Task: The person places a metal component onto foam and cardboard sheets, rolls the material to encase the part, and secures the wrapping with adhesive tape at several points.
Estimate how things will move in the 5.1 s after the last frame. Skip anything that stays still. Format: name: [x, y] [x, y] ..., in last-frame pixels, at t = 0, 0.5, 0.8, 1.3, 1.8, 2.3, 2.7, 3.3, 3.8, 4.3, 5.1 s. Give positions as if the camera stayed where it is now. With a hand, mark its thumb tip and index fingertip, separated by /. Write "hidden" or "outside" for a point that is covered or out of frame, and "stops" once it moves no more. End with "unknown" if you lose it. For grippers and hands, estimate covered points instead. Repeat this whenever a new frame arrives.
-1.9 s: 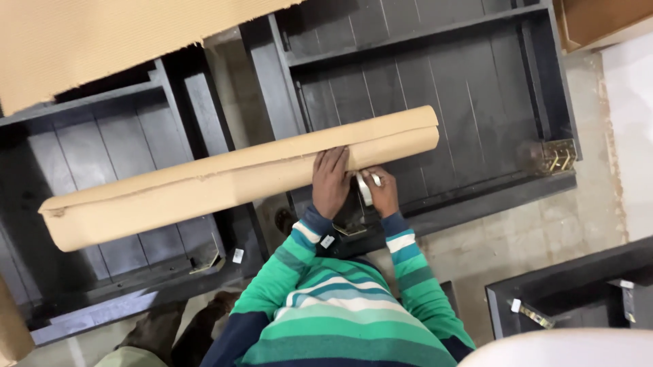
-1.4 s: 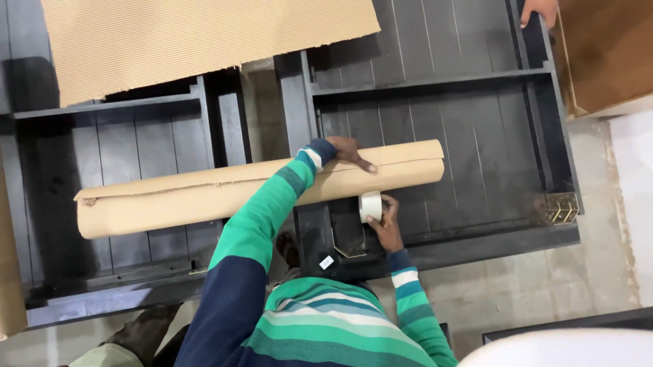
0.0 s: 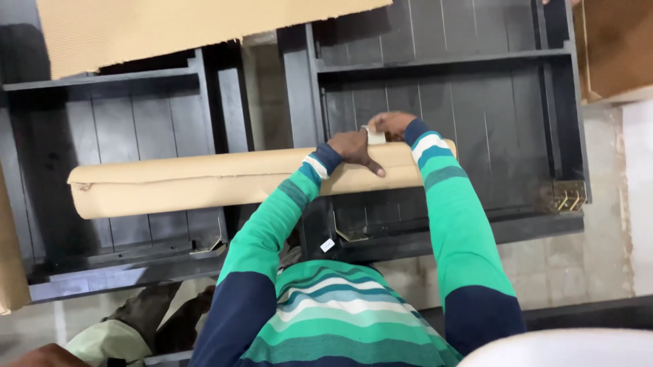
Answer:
long cardboard-wrapped roll: [263, 179] [264, 182] [270, 173] [276, 178] [266, 178] stops
roll of clear packing tape: [374, 136] [390, 113] [396, 135] [391, 214] [385, 197] [386, 205] [385, 209] [387, 207] [388, 206] [392, 207] [392, 210]
left hand: [381, 177]/[369, 137] [381, 173]/[362, 156] [376, 200]/[368, 133] [371, 177]/[366, 126] [385, 189]/[391, 176] [398, 185]/[397, 181] stops
right hand: [369, 128]/[367, 127] [392, 82]/[387, 79] [397, 121]/[396, 111] [391, 198]/[390, 198] [381, 191]/[387, 175] [394, 188]/[391, 191] [396, 193]/[399, 191] [396, 196]/[400, 190] [392, 187]/[391, 187] [390, 197]/[402, 181] [400, 195]/[396, 187]

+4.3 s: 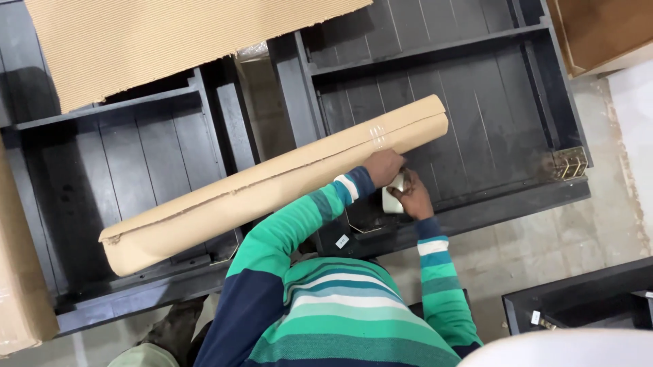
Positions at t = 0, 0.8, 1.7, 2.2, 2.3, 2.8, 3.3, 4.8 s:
long cardboard-wrapped roll: [278, 182] [278, 182] [271, 181] [271, 182] [270, 185] [320, 164] [348, 154] [351, 140]
roll of clear packing tape: [394, 195] [394, 199] [430, 184] [422, 193] [422, 195] [422, 192] [424, 195] [283, 190]
left hand: [395, 171]/[395, 169] [398, 173]/[395, 172] [393, 165]/[390, 135] [366, 194]/[361, 155] [323, 195]/[309, 141] [349, 167]/[362, 125] [390, 161]/[404, 120] [268, 130]/[256, 119]
right hand: [391, 184]/[401, 168] [401, 183]/[395, 176] [425, 173]/[426, 171] [421, 184]/[421, 180] [421, 185]/[421, 181] [423, 184]/[422, 181] [428, 191]/[427, 187] [274, 189]/[278, 168]

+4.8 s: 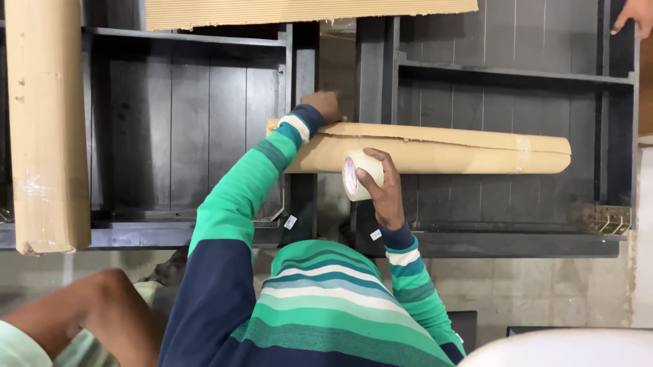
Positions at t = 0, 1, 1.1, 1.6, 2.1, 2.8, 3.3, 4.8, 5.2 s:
long cardboard-wrapped roll: [418, 150] [419, 155] [417, 155] [430, 155] [431, 154] [426, 164] [426, 164] [441, 154] [439, 150]
roll of clear packing tape: [363, 175] [360, 184] [359, 192] [358, 202] [344, 197] [345, 152] [345, 127] [357, 202] [353, 209]
left hand: [342, 115]/[332, 101] [330, 169]/[340, 140] [330, 166]/[340, 138] [338, 169]/[345, 138] [340, 168]/[345, 139] [352, 134]/[341, 134] [347, 118]/[348, 119] [346, 174]/[353, 118] [377, 185]/[378, 179]
right hand: [357, 172]/[364, 153] [369, 169]/[365, 164] [370, 175]/[363, 174] [363, 188]/[359, 186] [346, 185]/[346, 183] [340, 172]/[345, 161] [336, 204]/[332, 199] [357, 192]/[358, 191] [361, 187]/[366, 180]

